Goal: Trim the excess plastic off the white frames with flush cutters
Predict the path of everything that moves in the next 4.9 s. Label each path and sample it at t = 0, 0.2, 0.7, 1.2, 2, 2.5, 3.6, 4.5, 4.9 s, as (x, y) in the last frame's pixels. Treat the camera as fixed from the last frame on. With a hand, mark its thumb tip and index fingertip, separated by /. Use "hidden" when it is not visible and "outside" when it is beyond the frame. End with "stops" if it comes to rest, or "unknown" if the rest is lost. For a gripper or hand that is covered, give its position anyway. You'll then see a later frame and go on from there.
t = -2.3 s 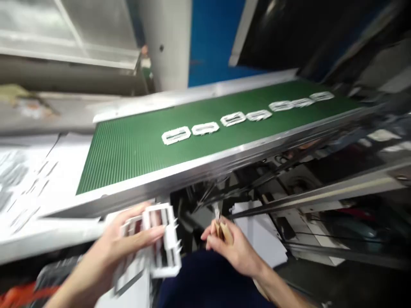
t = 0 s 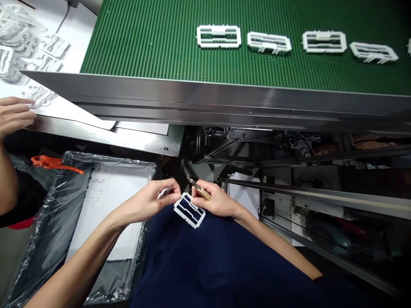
flush cutters with tan handles: (200, 189) (200, 189) (201, 194) (203, 189) (197, 193) (209, 201) (211, 199) (200, 189) (206, 177)
white plastic frame: (163, 193) (165, 195) (164, 210) (164, 199) (165, 198) (171, 199) (177, 197) (170, 203) (175, 206)
white plastic frame: (190, 210) (189, 211) (186, 218) (188, 214) (189, 216) (191, 219) (195, 218) (191, 208) (189, 194)
left hand: (183, 195)/(177, 200) (184, 194)/(180, 200) (184, 197)/(181, 202) (185, 198)/(183, 201) (184, 198)/(180, 205) (190, 200)/(182, 208) (196, 199)/(188, 206) (188, 181)/(192, 185) (178, 180)/(189, 174)
right hand: (194, 201)/(197, 199) (192, 202)/(196, 199) (197, 206)/(198, 199) (196, 205)/(198, 198) (192, 208)/(192, 201) (226, 202)/(223, 200) (231, 194)/(229, 195) (193, 206)/(197, 198) (193, 189)/(199, 186)

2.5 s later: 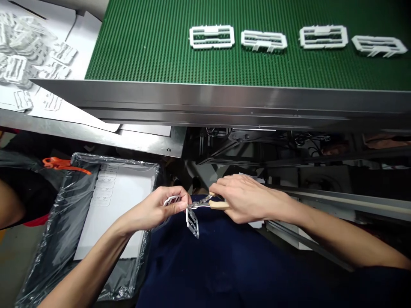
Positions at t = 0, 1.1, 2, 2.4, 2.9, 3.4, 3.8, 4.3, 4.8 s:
flush cutters with tan handles: (211, 203) (212, 202) (202, 191) (207, 179) (206, 177) (203, 178) (203, 179) (203, 180) (186, 164)
white plastic frame: (171, 201) (178, 200) (172, 205) (177, 208) (173, 207) (170, 208) (169, 208) stops
white plastic frame: (192, 222) (196, 221) (192, 210) (191, 196) (176, 198) (172, 200) (172, 200) (171, 200) (169, 197)
left hand: (191, 203)/(183, 210) (197, 201)/(189, 208) (189, 183)/(193, 187) (179, 182)/(190, 175) (167, 175)/(186, 177) (167, 178)/(184, 179) (169, 181)/(183, 182) (168, 182)/(183, 182) (165, 175)/(180, 179)
right hand: (228, 204)/(224, 202) (232, 197)/(231, 197) (194, 208)/(199, 200) (194, 191)/(201, 188) (205, 183)/(206, 176) (205, 182)/(208, 176) (205, 183)/(210, 178) (206, 183)/(214, 182) (179, 172)/(185, 171)

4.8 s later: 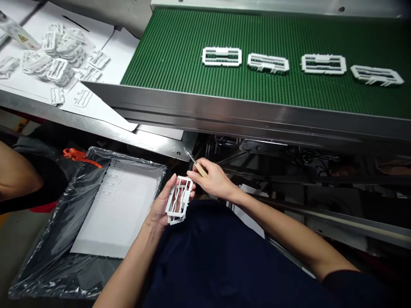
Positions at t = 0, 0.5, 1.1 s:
flush cutters with tan handles: (198, 167) (195, 176) (202, 170)
white plastic frame: (177, 205) (167, 203) (161, 201)
white plastic frame: (179, 197) (179, 194) (181, 185)
left hand: (178, 175)/(191, 181) (177, 174)/(174, 177) (170, 172)/(168, 177)
right hand: (191, 173)/(197, 174) (184, 189)/(193, 187) (191, 182)/(195, 179)

